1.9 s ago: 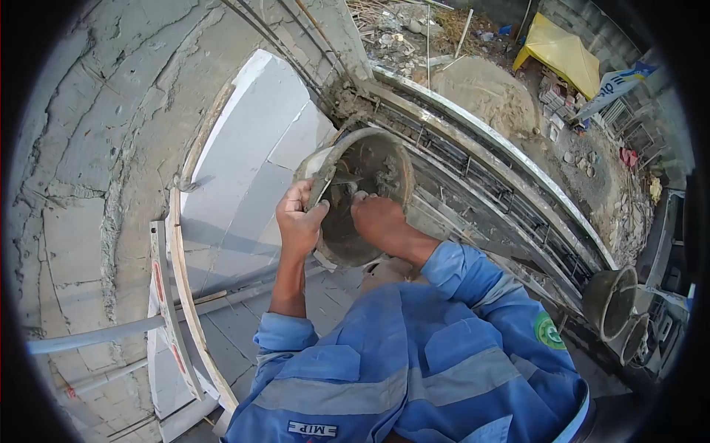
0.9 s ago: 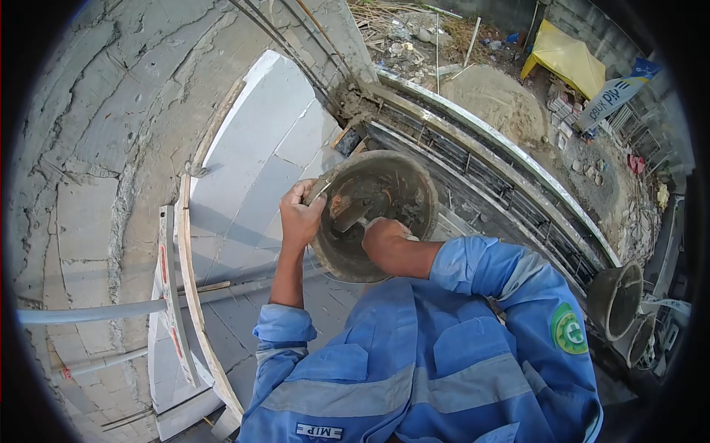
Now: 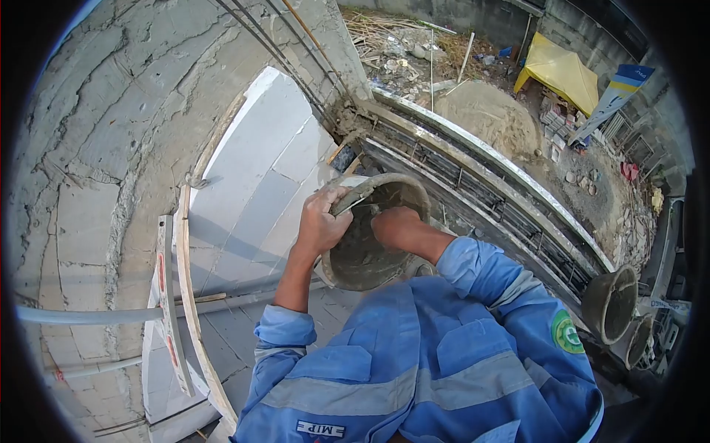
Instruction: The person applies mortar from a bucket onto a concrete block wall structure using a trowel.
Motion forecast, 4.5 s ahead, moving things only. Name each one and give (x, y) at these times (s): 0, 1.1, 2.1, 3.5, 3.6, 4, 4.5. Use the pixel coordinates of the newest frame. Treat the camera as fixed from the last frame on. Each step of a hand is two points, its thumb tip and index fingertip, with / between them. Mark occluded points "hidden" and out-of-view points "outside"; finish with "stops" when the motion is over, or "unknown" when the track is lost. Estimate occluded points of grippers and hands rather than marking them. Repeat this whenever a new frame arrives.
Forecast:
mortar-coated bucket: (372, 233) (383, 189) (323, 200) (324, 181) (324, 188) (322, 180) (322, 171)
trowel with wooden handle: (374, 210) (409, 230) (334, 147) (315, 212) (324, 216) (326, 206) (328, 192)
left hand: (347, 210)/(346, 193) (368, 211)/(364, 195) (295, 220)/(292, 224) (285, 201)/(276, 179) (282, 211)/(271, 189) (284, 199)/(278, 177) (287, 197)/(277, 175)
right hand: (389, 238)/(388, 236) (396, 233)/(401, 235) (347, 193)/(340, 190) (345, 241)/(340, 228) (356, 239)/(353, 232) (352, 229)/(350, 224) (360, 213)/(363, 205)

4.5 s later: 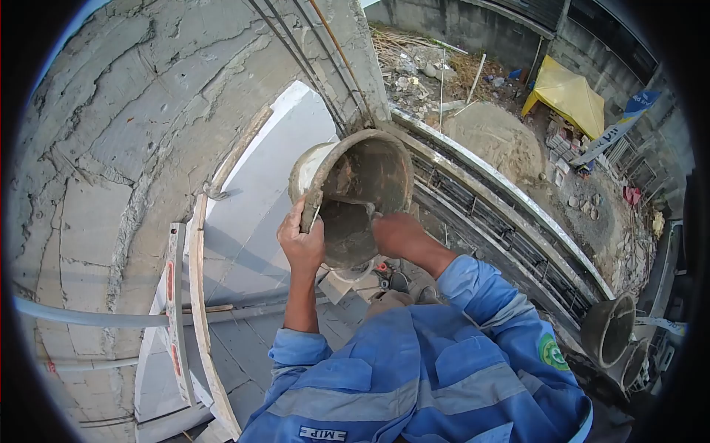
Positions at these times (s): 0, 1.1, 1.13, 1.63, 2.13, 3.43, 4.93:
mortar-coated bucket: (353, 197) (339, 238) (339, 242) (372, 255) (585, 17) hidden hidden
trowel with wooden handle: (353, 216) (442, 160) (443, 167) (468, 297) (488, 356) (480, 360) (451, 106)
left hand: (316, 221)/(307, 197) (311, 252)/(301, 239) (312, 256)/(302, 243) (352, 237)/(347, 231) (558, 114)/(550, 115) (370, 302)/(360, 292) (317, 83)/(294, 58)
right hand: (384, 240)/(386, 231) (423, 194)/(434, 184) (426, 200)/(437, 190) (451, 321)/(467, 314) (461, 357)/(469, 360) (466, 376)/(469, 374) (425, 119)/(430, 123)

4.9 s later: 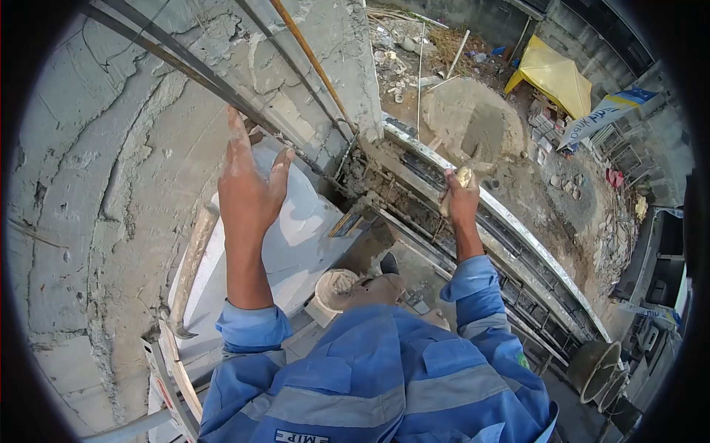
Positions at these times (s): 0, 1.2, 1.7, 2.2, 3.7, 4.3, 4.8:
trowel with wooden handle: (477, 150) (482, 290) (484, 270) stops
claw hammer with wooden handle: (191, 266) (191, 266) (191, 266) (196, 267) (432, 195) (387, 197) (447, 185)
left hand: (284, 154)/(234, 111) (295, 156)/(246, 105) (266, 171)/(209, 139) (197, 296)/(179, 285) (288, 159)/(244, 113) (288, 162)/(226, 111) (294, 159)/(231, 101)
right hand: (444, 175)/(450, 178) (481, 300)/(489, 288) (477, 272)/(491, 262) (506, 255)/(519, 249) (403, 208)/(395, 218) (382, 212)/(383, 227) (421, 190)/(414, 201)

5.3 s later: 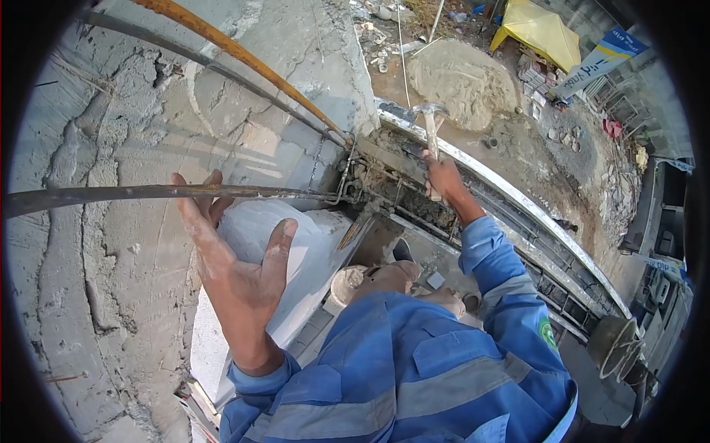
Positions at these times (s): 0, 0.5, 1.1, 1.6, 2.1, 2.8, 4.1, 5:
claw hammer with wooden handle: (432, 138) (413, 149) (399, 164) (451, 142) (409, 171) (377, 216) (470, 139) (417, 186)
left hand: (288, 226)/(180, 180) (283, 222)/(178, 176) (283, 219)/(179, 173) (282, 221)/(180, 173) (281, 221)/(176, 180) (269, 218)/(180, 180) (263, 229)/(172, 194) (273, 215)/(179, 179)
right hand: (427, 155)/(431, 173) (417, 168)/(430, 185) (409, 180)/(418, 197) (431, 160)/(431, 177) (416, 181)/(423, 197) (386, 230)/(392, 243) (440, 157)/(439, 167) (421, 223)/(424, 221)

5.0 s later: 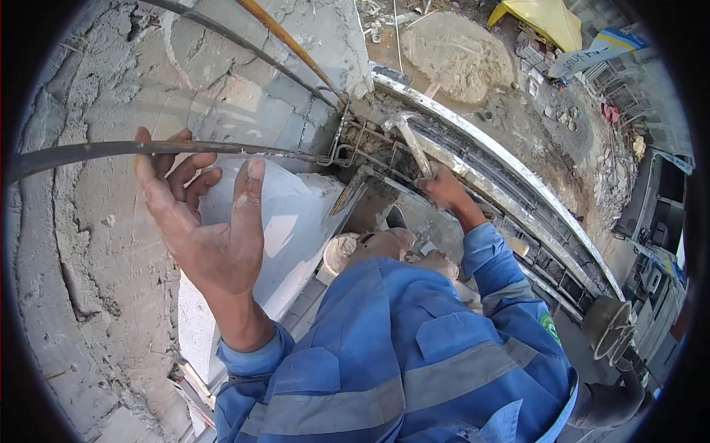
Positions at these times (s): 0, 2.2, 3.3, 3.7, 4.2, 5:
trowel with wooden handle: (514, 243) (514, 243) (514, 243) (514, 243) (514, 243) (536, 250)
claw hammer with wooden handle: (414, 147) (405, 250) (196, 288) hidden hidden hidden
left hand: (255, 169)/(149, 133) (255, 194)/(191, 135) (357, 300)/(344, 284) (416, 238)/(411, 219) (445, 272)/(444, 253) (440, 353)/(432, 337)
right hand: (418, 187)/(421, 185) (409, 274)/(413, 263) (266, 342)/(247, 324) (503, 322)/(508, 317) (499, 355)/(493, 353) (527, 255)/(529, 247)

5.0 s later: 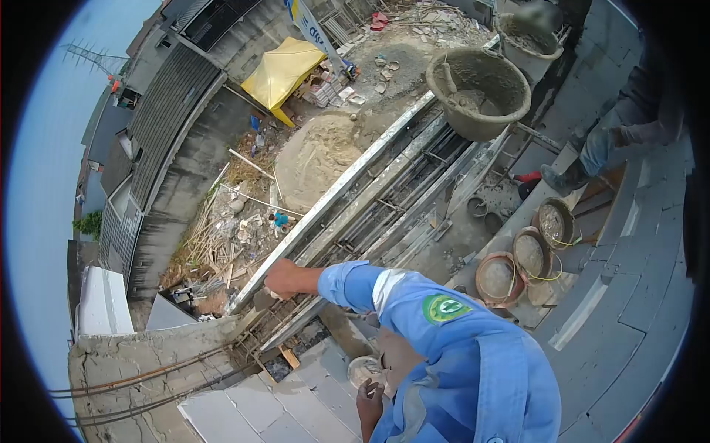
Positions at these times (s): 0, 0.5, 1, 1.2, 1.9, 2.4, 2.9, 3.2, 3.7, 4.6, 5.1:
trowel with wooden handle: (266, 297) (536, 266) (561, 272) (479, 209) (295, 320) (313, 333) (306, 376) (271, 372) (253, 364) (315, 400) (306, 387)
mortar-coated bucket with wire handle: (479, 92) (475, 91) (462, 134) (416, 198) (276, 346) (257, 359) (280, 361) (287, 369) (313, 376) (274, 392) (264, 399)
left hand: (381, 385)/(370, 380) (442, 113)/(417, 120) (429, 128)/(413, 123) (374, 209)/(357, 198) (261, 368)/(246, 365) (264, 385)/(247, 388) (286, 397)/(277, 400) (290, 396)/(291, 400) (309, 398)/(311, 402) (281, 415)/(267, 415) (277, 419)/(261, 420)
right hand: (289, 292)/(289, 286) (532, 312)/(539, 305) (547, 324)/(560, 305) (517, 280)/(518, 246) (320, 336)/(322, 327) (310, 349)/(313, 336) (321, 395)/(317, 387) (283, 391)/(283, 383) (262, 380)/(264, 375) (327, 397)/(327, 393) (320, 378)/(309, 370)

